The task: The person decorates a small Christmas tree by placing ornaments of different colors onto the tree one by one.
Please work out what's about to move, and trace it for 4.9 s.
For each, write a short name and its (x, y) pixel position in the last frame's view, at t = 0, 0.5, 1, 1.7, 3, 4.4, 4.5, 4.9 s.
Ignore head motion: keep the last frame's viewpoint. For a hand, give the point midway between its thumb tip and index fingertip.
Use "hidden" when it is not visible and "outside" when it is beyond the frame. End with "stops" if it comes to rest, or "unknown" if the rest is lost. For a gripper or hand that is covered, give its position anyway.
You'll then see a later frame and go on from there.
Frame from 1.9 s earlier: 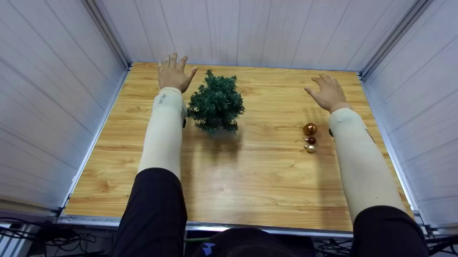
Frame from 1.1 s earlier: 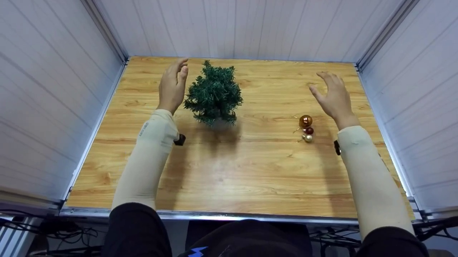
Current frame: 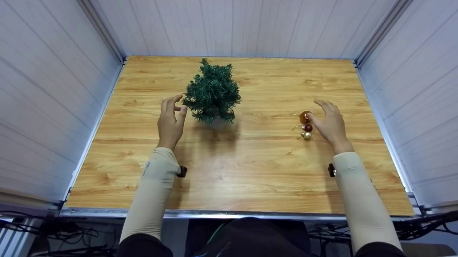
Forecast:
small pale gold ball ornament: (307, 136) (307, 136) (307, 135) (307, 135) (308, 135) (299, 132) (298, 132) (292, 132)
left hand: (182, 99) (186, 107) (189, 110) (191, 112) (191, 114) (196, 114) stops
right hand: (309, 107) (305, 125) (303, 132) (304, 135) (305, 135) (296, 132) (295, 131) (289, 131)

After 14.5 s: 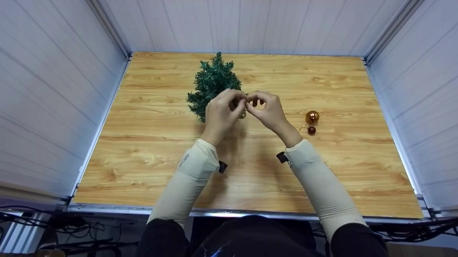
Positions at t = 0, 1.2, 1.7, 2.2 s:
small pale gold ball ornament: (242, 114) (241, 107) (236, 101) (235, 98)
left hand: (242, 97) (233, 93) (229, 85) (225, 81)
right hand: (243, 100) (241, 92) (237, 87) (234, 82)

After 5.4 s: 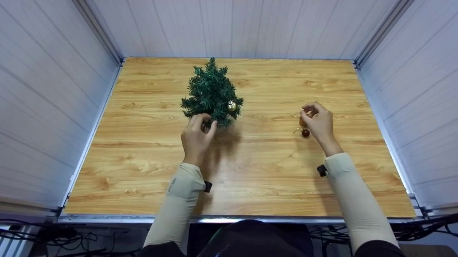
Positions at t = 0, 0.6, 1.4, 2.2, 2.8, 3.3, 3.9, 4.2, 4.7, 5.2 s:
right hand: (300, 109) (313, 119) (303, 130) (302, 132) (303, 131) (305, 130) (306, 128) (304, 128) (303, 127) (300, 127)

